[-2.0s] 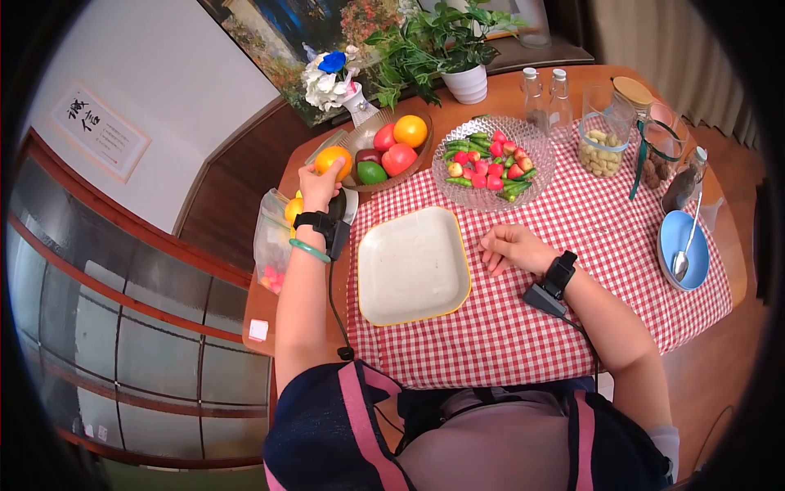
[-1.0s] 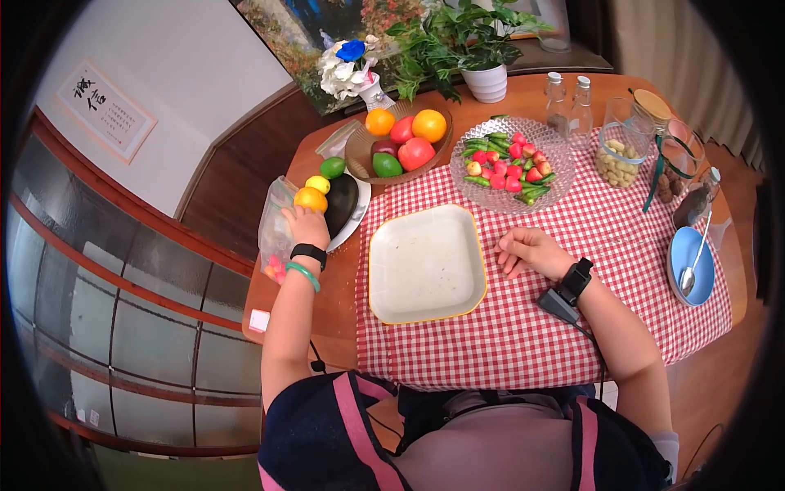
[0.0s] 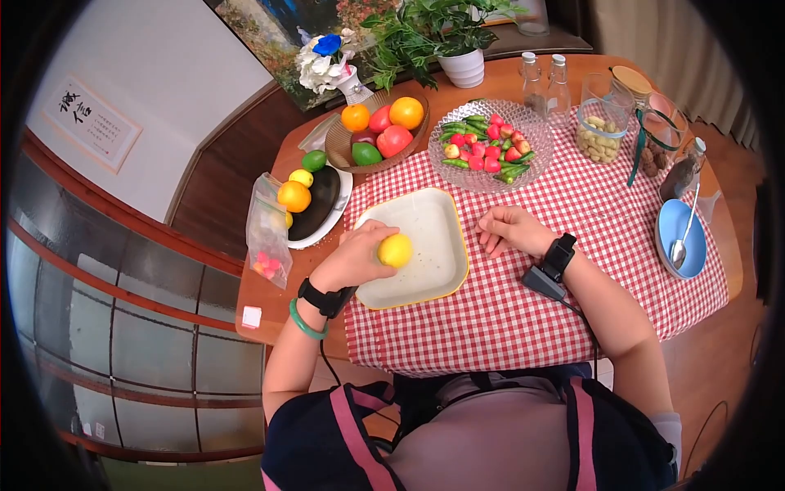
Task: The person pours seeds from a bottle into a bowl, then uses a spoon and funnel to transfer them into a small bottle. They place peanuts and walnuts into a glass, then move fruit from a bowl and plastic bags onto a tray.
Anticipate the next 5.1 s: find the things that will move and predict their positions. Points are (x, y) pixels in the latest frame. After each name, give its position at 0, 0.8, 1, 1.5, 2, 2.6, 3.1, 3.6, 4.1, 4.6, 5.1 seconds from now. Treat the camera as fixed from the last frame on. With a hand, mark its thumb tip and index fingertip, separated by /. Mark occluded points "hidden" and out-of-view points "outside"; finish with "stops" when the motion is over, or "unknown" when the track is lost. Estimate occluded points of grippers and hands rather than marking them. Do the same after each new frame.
yellow lemon: (395, 250) (392, 225) (388, 225) (388, 230) (392, 235) (416, 222) (339, 150) (337, 139) stops
large yellow-orange citrus: (294, 196) (294, 196) (294, 196) (294, 196) (294, 196) (294, 196) (294, 196) (293, 187) (304, 177) (382, 246) (352, 245)
left hand: (393, 272)/(399, 232) (396, 245)/(394, 213) (394, 239)/(387, 211) (372, 232)/(376, 212) (400, 251)/(391, 218) (413, 221)/(399, 183) (328, 140)/(313, 144) (302, 196)/(285, 182) (319, 197)/(297, 170) (403, 252)/(381, 228) (385, 247)/(378, 210)
right hand: (482, 221)/(480, 233) (482, 221)/(479, 232) (482, 221)/(479, 233) (482, 221)/(479, 233) (482, 220)/(480, 233) (483, 221)/(479, 232) (483, 222)/(480, 233) (484, 222)/(479, 231) (483, 220)/(479, 231) (483, 220)/(479, 232) (460, 216)/(457, 214)

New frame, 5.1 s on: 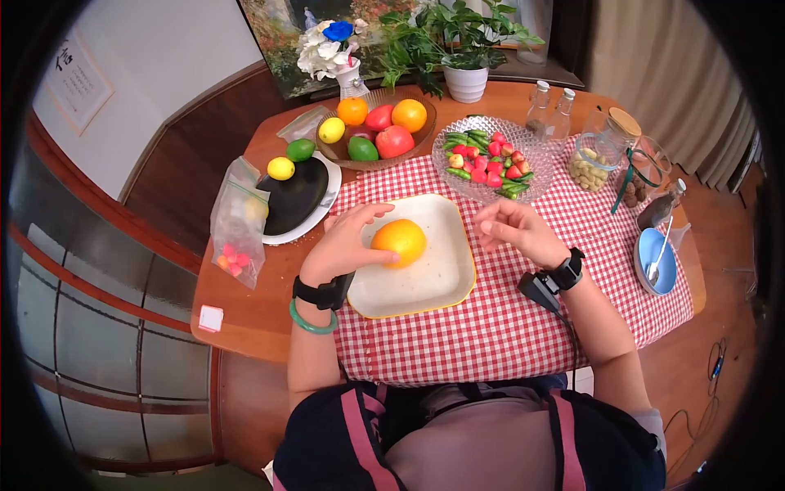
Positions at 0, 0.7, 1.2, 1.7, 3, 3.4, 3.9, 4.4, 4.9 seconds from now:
large yellow-orange citrus: (399, 243) (375, 228) (398, 247) (405, 246) (392, 244) (386, 247) (391, 243) (401, 233) (414, 216)
left hand: (395, 250)/(387, 210) (380, 241)/(369, 209) (384, 238)/(383, 234) (380, 253)/(388, 231) (391, 264)/(385, 229) (392, 248)/(377, 221) (390, 262)/(384, 220) (403, 253)/(391, 211) (419, 247)/(409, 190)
right hand: (485, 224)/(477, 222) (425, 247)/(417, 222) (435, 251)/(422, 222) (433, 255)/(418, 216) (429, 260)/(413, 226) (435, 261)/(416, 234) (437, 248)/(426, 225) (474, 219)/(463, 217) (488, 220)/(478, 215)

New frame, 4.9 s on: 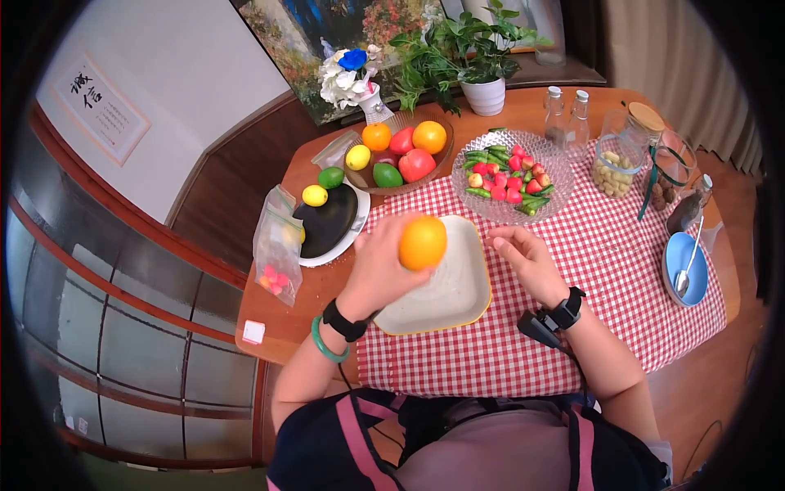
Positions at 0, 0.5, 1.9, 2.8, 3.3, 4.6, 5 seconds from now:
large yellow-orange citrus: (421, 243) (357, 163) stops
yellow lemon: (315, 195) (315, 195) (326, 206) (431, 277) (420, 275) (419, 269) (414, 189)
left hand: (428, 270)/(416, 218) (372, 165)/(339, 151) (334, 217)/(318, 194) (429, 277)/(427, 256) (423, 287)/(418, 263) (430, 289)/(425, 252) (432, 212)/(416, 177)
right hand: (497, 241)/(490, 236) (497, 243)/(490, 236) (516, 221)/(496, 238) stops

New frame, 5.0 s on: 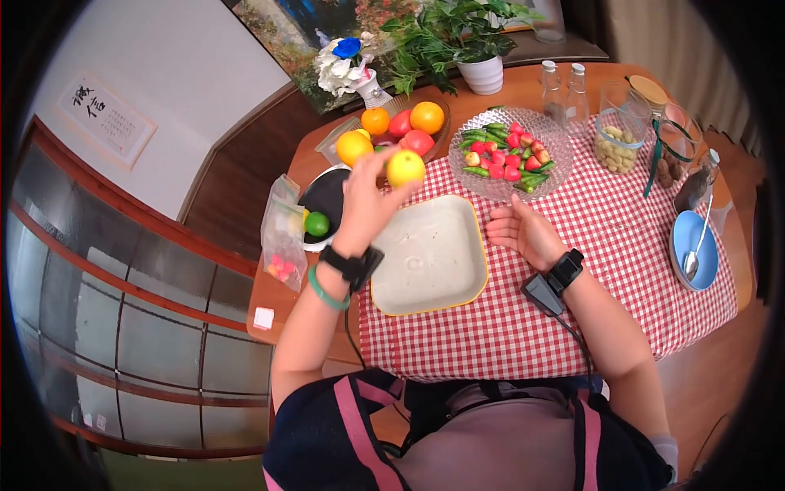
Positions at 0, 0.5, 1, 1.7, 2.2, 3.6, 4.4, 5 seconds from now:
green lime: (316, 223) (316, 223) (350, 235) (415, 258) (428, 265) (418, 235) (432, 121) (432, 121)
left hand: (422, 191)/(404, 158) (373, 164)/(364, 142) (324, 217)/(325, 213) (415, 271)/(423, 232) (425, 275)/(423, 237) (423, 265)/(419, 223) (394, 138)/(378, 116) (314, 208)/(311, 206)

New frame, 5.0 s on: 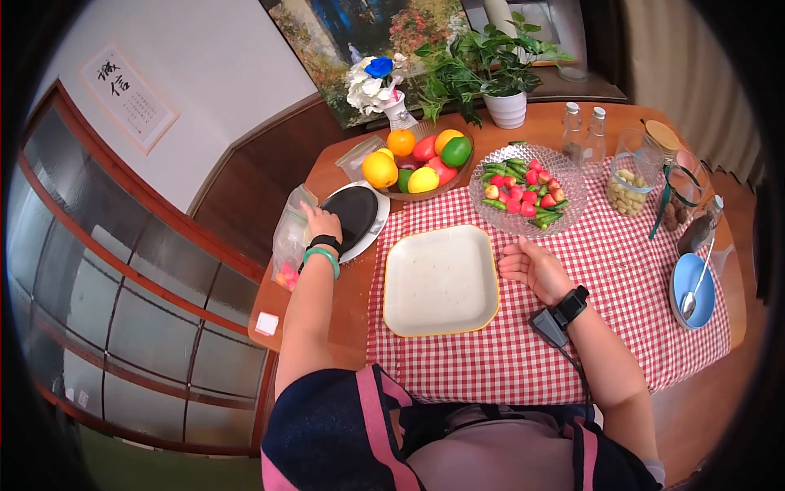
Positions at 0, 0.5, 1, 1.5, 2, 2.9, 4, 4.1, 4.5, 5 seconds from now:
yellow lemon: (314, 233) (310, 232) (355, 240) (439, 254) (445, 269) (430, 255) (439, 267) (440, 267) (440, 266) (442, 211)
left hand: (331, 221)/(328, 219) (332, 226)/(326, 218) (331, 223)/(331, 216) (434, 272)/(446, 233) (435, 261)/(434, 236) (437, 259)/(427, 238) (431, 279)/(435, 251) (432, 286)/(438, 253) (435, 279)/(435, 251) (444, 222)/(426, 199)

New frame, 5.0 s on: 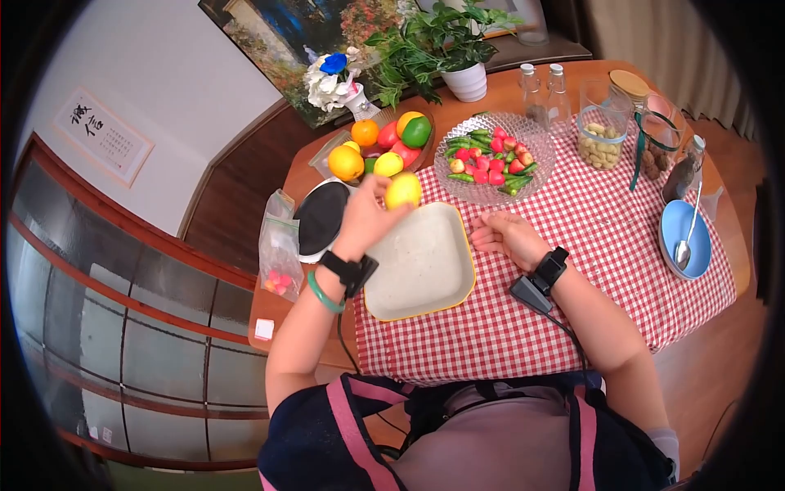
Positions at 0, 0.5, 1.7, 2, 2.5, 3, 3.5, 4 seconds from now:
yellow lemon: (402, 193) (377, 143) stops
clear zip bag of small red fruits: (280, 253) (280, 253) (285, 257) (298, 254) (287, 245) (336, 244) (357, 244) (371, 238)
left hand: (406, 203)/(386, 183) (368, 141)/(345, 138) (263, 279)/(267, 279) (270, 274)/(275, 276) (251, 271)/(256, 263) (290, 253)/(287, 247) (310, 241)/(303, 227) (329, 231)/(326, 211)
right hand: (486, 213)/(476, 225) (486, 215)/(475, 225) (486, 216)/(476, 225) (487, 214)/(476, 224) (463, 219)/(453, 225) (395, 245)/(396, 243) (410, 250)/(412, 252) (425, 250)/(423, 252)

